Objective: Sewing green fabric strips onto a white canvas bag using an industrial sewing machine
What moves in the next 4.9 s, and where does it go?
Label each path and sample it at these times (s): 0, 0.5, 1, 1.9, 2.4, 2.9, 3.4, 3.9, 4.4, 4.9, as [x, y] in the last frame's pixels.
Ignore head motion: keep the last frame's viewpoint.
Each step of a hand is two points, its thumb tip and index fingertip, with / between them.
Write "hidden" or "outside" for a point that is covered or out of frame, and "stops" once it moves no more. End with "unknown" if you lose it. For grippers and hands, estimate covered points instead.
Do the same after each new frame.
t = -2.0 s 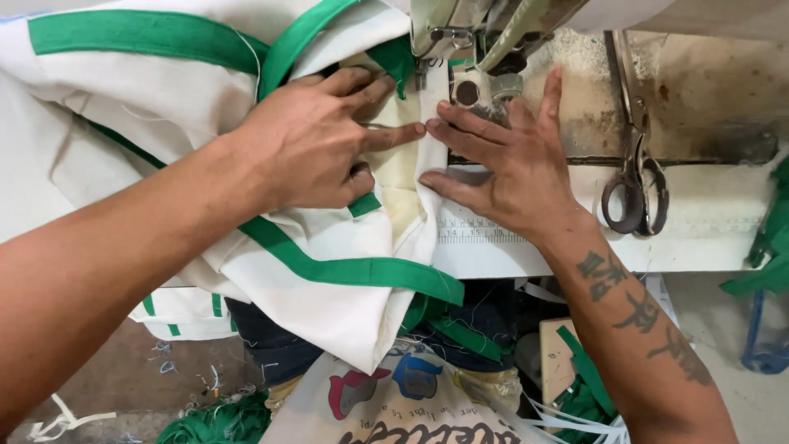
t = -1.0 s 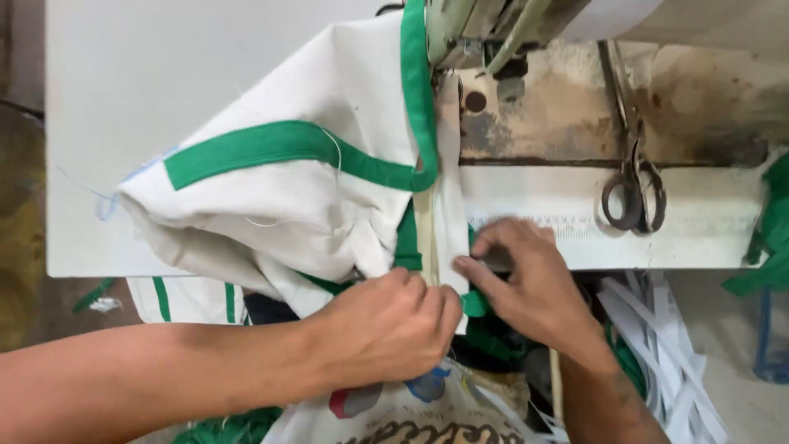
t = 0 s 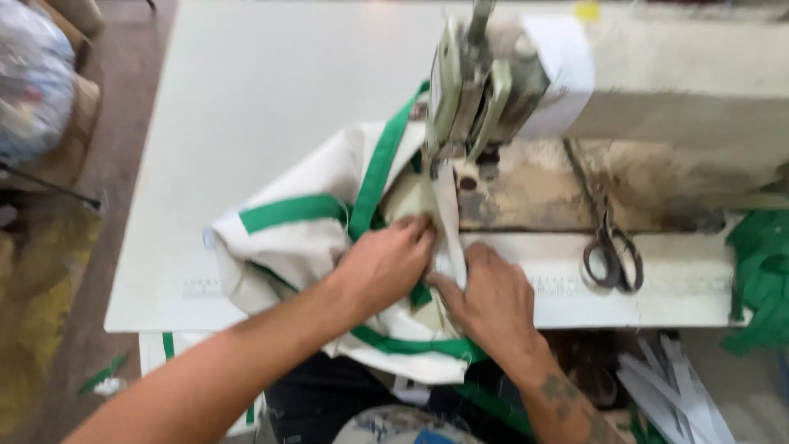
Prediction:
white canvas bag with green straps: [348, 241] [340, 228] [329, 237] [326, 230] [321, 208] [325, 203] [309, 218] [350, 264] [354, 275] [353, 272]
left hand: [425, 244]/[436, 229] [409, 265]/[435, 221] [412, 287]/[440, 236] [412, 289]/[439, 232] [408, 262]/[437, 207] [368, 333]/[400, 281] [398, 368]/[403, 331] [439, 404]/[444, 378] [422, 281]/[425, 249] [415, 287]/[435, 249]
right hand: [441, 278]/[468, 271] [458, 272]/[466, 261] [444, 294]/[445, 277] [438, 260]/[437, 222] [440, 238]/[440, 204] [445, 314]/[454, 290] [458, 275]/[458, 245] [463, 289]/[486, 274] [440, 359]/[469, 365] [462, 362]/[480, 357]

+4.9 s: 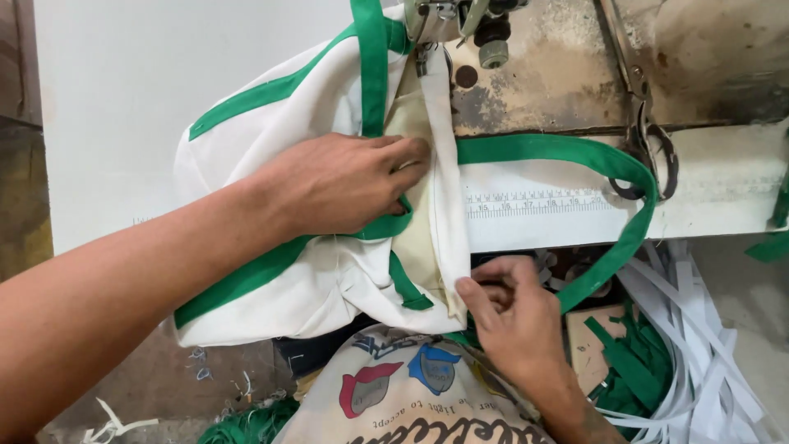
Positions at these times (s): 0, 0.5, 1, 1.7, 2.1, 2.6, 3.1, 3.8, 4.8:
white canvas bag with green straps: [327, 197] [324, 199] [326, 198] [332, 198] [325, 199] [316, 181] [311, 160] [333, 178] [336, 221]
left hand: [401, 210]/[423, 163] [385, 218]/[439, 176] [403, 210]/[437, 155] [396, 209]/[431, 160] [414, 183]/[427, 132] [402, 174]/[426, 118] [392, 146]/[424, 96] [367, 171]/[292, 120] [369, 232]/[414, 214]
right hand: [458, 289]/[477, 281] [453, 302]/[456, 306] [449, 305]/[448, 299] [430, 200]/[430, 139] [426, 202]/[425, 101] [421, 195]/[426, 89] [417, 171]/[426, 64] [333, 86]/[332, 67] [573, 174]/[603, 161]

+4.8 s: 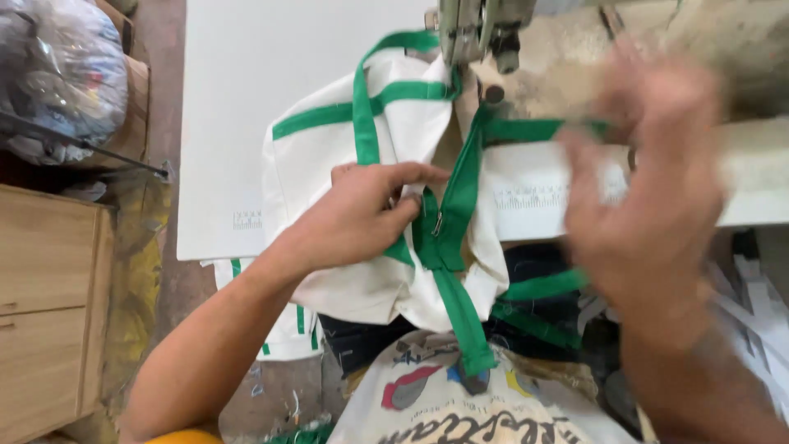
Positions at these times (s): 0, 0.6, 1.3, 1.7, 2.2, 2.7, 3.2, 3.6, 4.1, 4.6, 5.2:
white canvas bag with green straps: [388, 191] [386, 203] [376, 211] [387, 210] [387, 210] [383, 209] [392, 207] [382, 207] [380, 215] [381, 227] [382, 202]
left hand: [413, 197]/[449, 189] [436, 181]/[428, 198] [441, 166]/[427, 190] [455, 243]/[442, 181] [452, 270]/[432, 218] [436, 262]/[439, 232] [474, 226]/[453, 201] [432, 263]/[420, 247] [490, 203]/[479, 170] [477, 190]/[481, 172] [364, 161]/[371, 157]
right hand: [566, 134]/[579, 113] [433, 221]/[433, 216] [435, 211]/[445, 222] [460, 245]/[467, 249] [464, 255]/[469, 263] [469, 258]/[469, 259] [474, 259]/[480, 261] [469, 241]/[481, 247] [460, 266]/[472, 283] [473, 386]/[476, 359] [539, 316]/[538, 317]

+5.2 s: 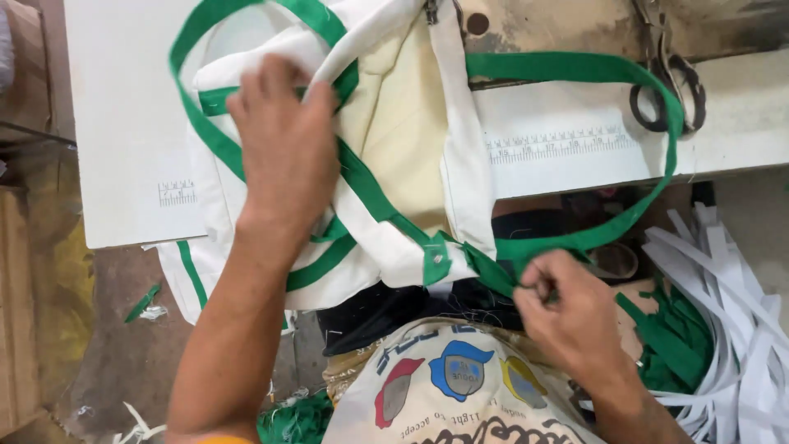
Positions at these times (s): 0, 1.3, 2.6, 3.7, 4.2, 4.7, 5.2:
white canvas bag with green straps: [345, 154] [341, 184] [354, 153] [349, 152] [338, 148] [342, 142] [338, 135]
left hand: [318, 101]/[327, 96] [434, 260]/[422, 264] [387, 117]/[438, 69] [447, 162]/[438, 82] [451, 159]/[433, 93] [452, 150]/[445, 76] [455, 153]/[444, 81]
right hand: [532, 275]/[531, 276] [479, 267]/[472, 268] [462, 262]/[511, 298] [453, 193]/[503, 172] [469, 192]/[473, 183] [468, 194]/[467, 179] [502, 90]/[511, 13]

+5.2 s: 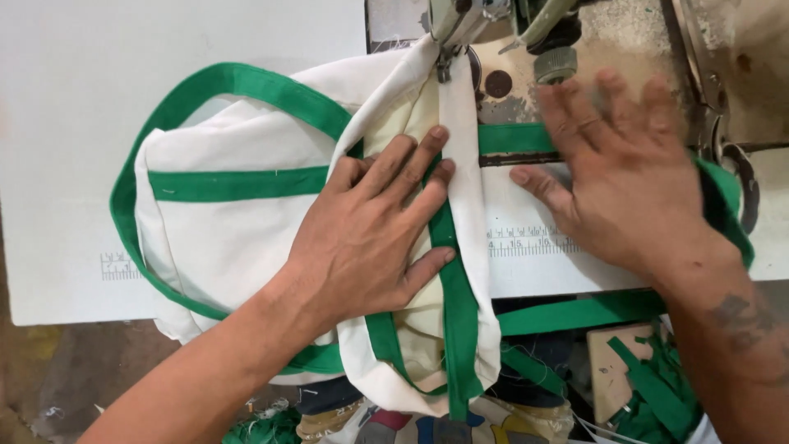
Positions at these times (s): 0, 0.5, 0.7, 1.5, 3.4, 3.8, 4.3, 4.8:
white canvas bag with green straps: [314, 222] [312, 224] [308, 224] [311, 219] [305, 209] [317, 222] [323, 241] [337, 264]
left hand: [454, 251]/[447, 167] [456, 250]/[432, 166] [454, 251]/[432, 166] [459, 250]/[442, 157] [437, 205]/[444, 110] outside/[421, 420] outside/[476, 421] [145, 400]/[218, 389]
right hand: [516, 182]/[535, 87] [489, 273]/[503, 253] [463, 281]/[470, 275] [458, 225]/[458, 132] outside [507, 343]/[532, 337] [500, 338]/[541, 380] [492, 356]/[502, 386]

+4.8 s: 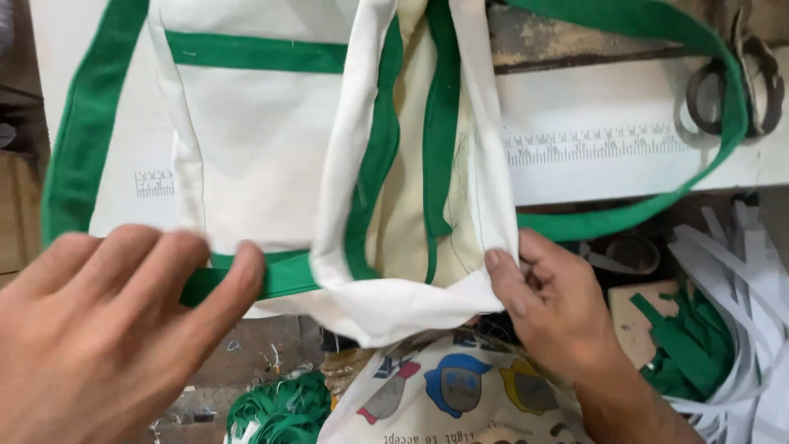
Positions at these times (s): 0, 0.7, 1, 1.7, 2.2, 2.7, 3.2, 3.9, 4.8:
white canvas bag with green straps: [339, 154] [323, 141] [323, 153] [320, 151] [317, 141] [317, 142] [322, 118] [320, 119] [314, 106]
left hand: [169, 259]/[232, 257] [192, 292]/[305, 223] [439, 152]/[439, 105] [455, 176]/[435, 142] [464, 171]/[456, 84] [470, 161]/[458, 94] [468, 160]/[452, 85] [452, 114]/[449, 24] [431, 74]/outside
right hand: [494, 258]/[504, 288] [467, 249]/[481, 288] [484, 265]/[507, 292] [471, 277]/[479, 306] [473, 279]/[476, 298] [473, 276]/[481, 288] [470, 122]/[462, 32] [461, 123]/[457, 10] [463, 108]/outside

